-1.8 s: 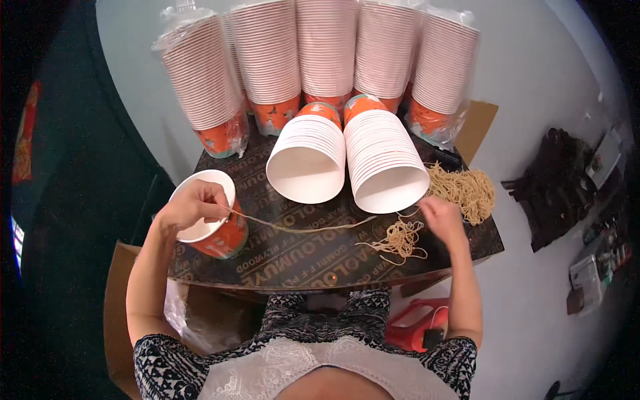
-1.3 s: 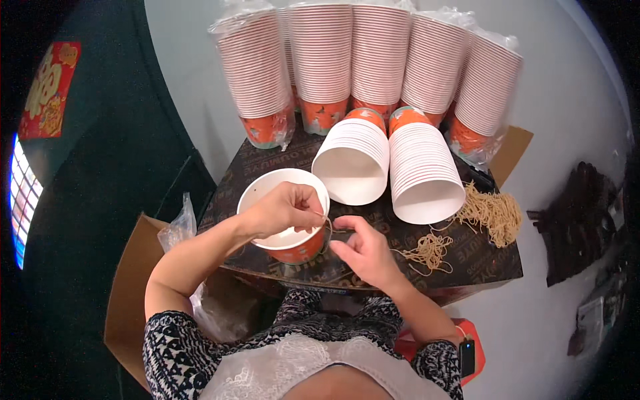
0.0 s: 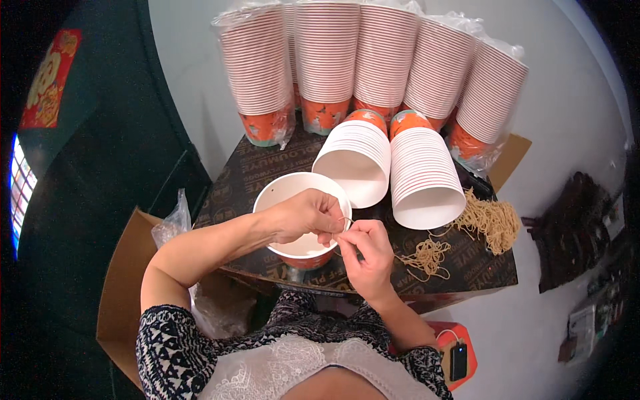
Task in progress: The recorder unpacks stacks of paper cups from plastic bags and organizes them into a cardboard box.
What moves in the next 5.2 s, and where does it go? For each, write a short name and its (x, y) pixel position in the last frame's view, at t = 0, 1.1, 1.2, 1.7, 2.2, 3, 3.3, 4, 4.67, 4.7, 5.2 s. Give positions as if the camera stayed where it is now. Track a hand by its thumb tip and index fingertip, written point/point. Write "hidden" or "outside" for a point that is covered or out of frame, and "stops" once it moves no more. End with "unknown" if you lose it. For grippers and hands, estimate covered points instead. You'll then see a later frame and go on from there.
orange paper cup with white inside: (303, 220) (302, 214) (292, 210) (306, 206) (309, 206) (308, 209) (303, 211) (306, 210) stops
piece of tan twine: (346, 222) (340, 246) (333, 256) (330, 269) (328, 272) (332, 262) (354, 225) (349, 228) (345, 230) stops
left hand: (340, 231)/(338, 230) (333, 230)/(329, 222) (330, 231)/(326, 220) (318, 247)/(326, 237) (315, 247)/(326, 238) (328, 224)/(325, 219) (329, 223)/(324, 219) (332, 225)/(330, 219) (334, 232)/(334, 227) (335, 233)/(333, 228) (335, 237)/(331, 232)
right hand: (344, 239)/(346, 234) (344, 274)/(336, 270) (339, 303)/(332, 292) (351, 231)/(339, 220) (337, 235)/(332, 238) (344, 242)/(340, 241) (362, 240)/(359, 239) (352, 235)/(355, 233) (345, 225)/(352, 221) (345, 224)/(353, 221) (350, 226)/(354, 224)

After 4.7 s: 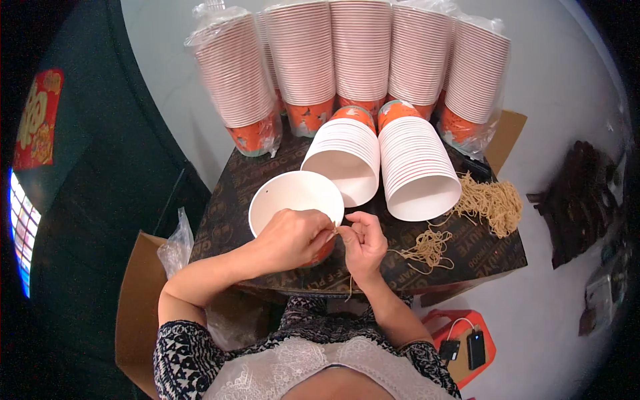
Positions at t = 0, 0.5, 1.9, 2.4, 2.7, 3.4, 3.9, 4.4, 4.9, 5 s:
piece of tan twine: (337, 231) (337, 233) (335, 230) (337, 232) (336, 231) (336, 230) (336, 228) (337, 230) (338, 266) (338, 266)
right hand: (337, 226)/(345, 221) (342, 227)/(346, 225) (337, 235)/(340, 229) (340, 236)/(342, 230) (337, 235)/(340, 229) (340, 230)/(344, 228) (340, 229)/(342, 224) (337, 233)/(340, 226) (342, 229)/(337, 232) (342, 229)/(337, 232)

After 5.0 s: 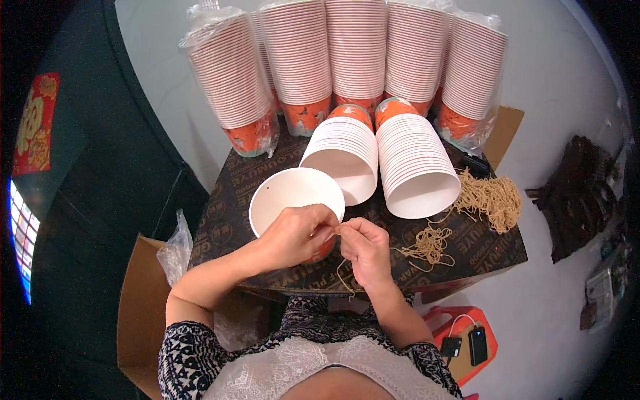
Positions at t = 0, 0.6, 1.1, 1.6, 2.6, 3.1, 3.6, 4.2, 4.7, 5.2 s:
orange paper cup with white inside: (299, 213) (301, 215) (302, 216) (305, 219) (259, 212) (259, 212) (259, 212) (262, 219) stops
piece of tan twine: (339, 266) (347, 233) (347, 236) (357, 234) (326, 216) (317, 228) (308, 241) stops
left hand: (329, 232)/(330, 224) (328, 232)/(324, 229) (322, 232)/(318, 234) (283, 226)/(295, 225) (302, 224)/(303, 213) (322, 259)/(318, 251) (299, 271)/(289, 270) (273, 254)/(268, 251) (274, 256)/(268, 250) (283, 237)/(292, 226)
right hand: (343, 229)/(338, 231) (355, 231)/(357, 232) (356, 235)/(360, 239) (365, 232)/(363, 235) (408, 226)/(347, 211) (343, 262)/(327, 241) (315, 267)/(317, 266) (308, 248)/(311, 251) (305, 251)/(309, 251) (305, 252)/(308, 251)

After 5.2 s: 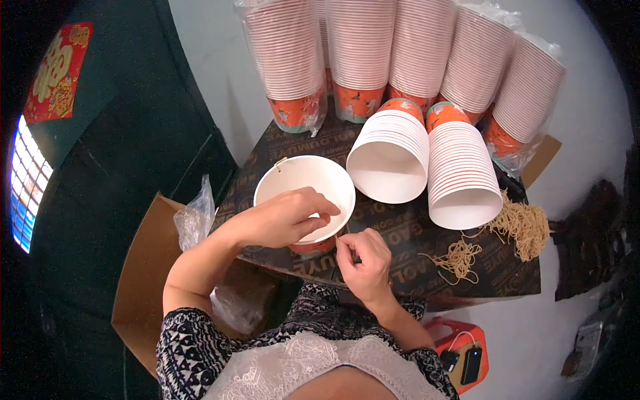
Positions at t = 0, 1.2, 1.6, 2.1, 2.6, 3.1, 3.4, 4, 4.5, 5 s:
piece of tan twine: (346, 230) (350, 230) (347, 230) (341, 233) (352, 231) (361, 198) (355, 200) (304, 175) (335, 199) (299, 181)
left hand: (323, 225)/(334, 215) (334, 230)/(322, 228) (323, 212)/(313, 212) (327, 233)/(340, 224) (330, 231)/(330, 232) (327, 221)/(326, 221) (330, 219)/(324, 225) (343, 226)/(345, 221) (344, 224)/(341, 223) (342, 229)/(336, 223)
right hand: (341, 244)/(345, 243) (347, 245)/(350, 245) (343, 242)/(347, 243) (341, 239)/(346, 239) (357, 229)/(359, 225) (357, 188)/(357, 183) (355, 201)/(352, 197) (345, 216)/(330, 201) (353, 222)/(354, 213) (352, 228)/(354, 223)

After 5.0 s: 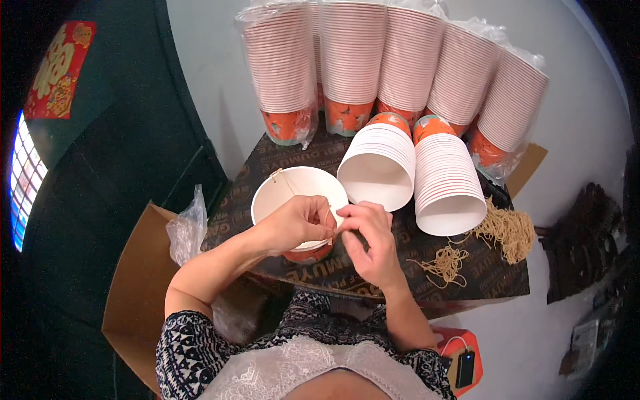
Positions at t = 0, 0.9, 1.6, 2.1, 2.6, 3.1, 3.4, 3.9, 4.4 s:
orange paper cup with white inside: (300, 214) (304, 211) (302, 215) (303, 215) (305, 216) (305, 213) (307, 212) (313, 214) (322, 214)
piece of tan twine: (292, 191) (300, 194) (307, 193) (303, 193) (320, 209) (326, 210) (328, 213) (331, 217) (353, 212)
left hand: (333, 237)/(328, 231) (328, 231)/(323, 229) (325, 228)/(323, 229) (323, 232)/(318, 232) (321, 238)/(316, 235) (323, 255)/(319, 251) (324, 248)/(322, 245) (327, 253)/(326, 249) (309, 244)/(306, 239)
right hand: (343, 236)/(344, 230) (338, 233)/(338, 228) (337, 244)/(339, 240) (337, 238)/(336, 237) (338, 242)/(339, 240) (339, 241)/(343, 239) (338, 250)/(339, 247) (340, 249)/(341, 250) (363, 240)/(366, 238)

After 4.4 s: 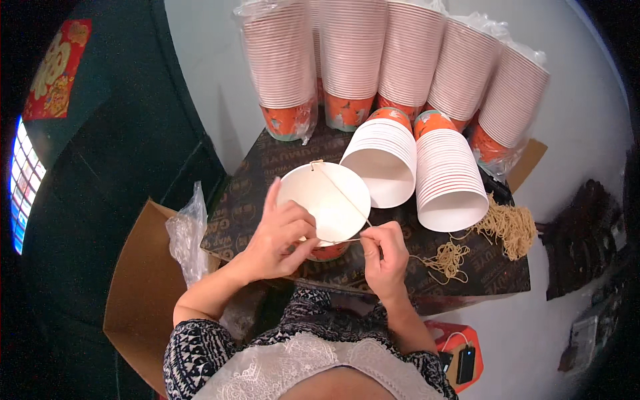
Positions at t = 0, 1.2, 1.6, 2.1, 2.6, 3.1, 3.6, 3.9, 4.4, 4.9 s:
orange paper cup with white inside: (323, 210) (277, 145) (280, 150) stops
piece of tan twine: (355, 208) (312, 142) (315, 155) stops
orange paper cup with white inside: (378, 177) (378, 177) (378, 177) (379, 179) (375, 181) (377, 186) (357, 209) (319, 203) (330, 214) (330, 214)
piece of tan twine: hidden hidden hidden hidden hidden hidden (409, 261) (416, 236) (430, 255) (409, 272)
left hand: (310, 240)/(308, 236) (276, 183)/(276, 132) (311, 182)/(310, 163) (347, 160)/(341, 156) (339, 161)/(335, 161) (340, 171)/(350, 152) (306, 194)/(317, 162) (279, 213)/(274, 175) (317, 246)/(317, 238) (344, 280)/(337, 278)
right hand: (365, 236)/(368, 234) (331, 244)/(332, 223) (384, 224)/(386, 217) (414, 224)/(419, 217) (426, 240)/(427, 235) (464, 250)/(464, 247) (418, 258)/(419, 257) (421, 239)/(425, 236) (387, 239)/(384, 243) (349, 280)/(352, 274)

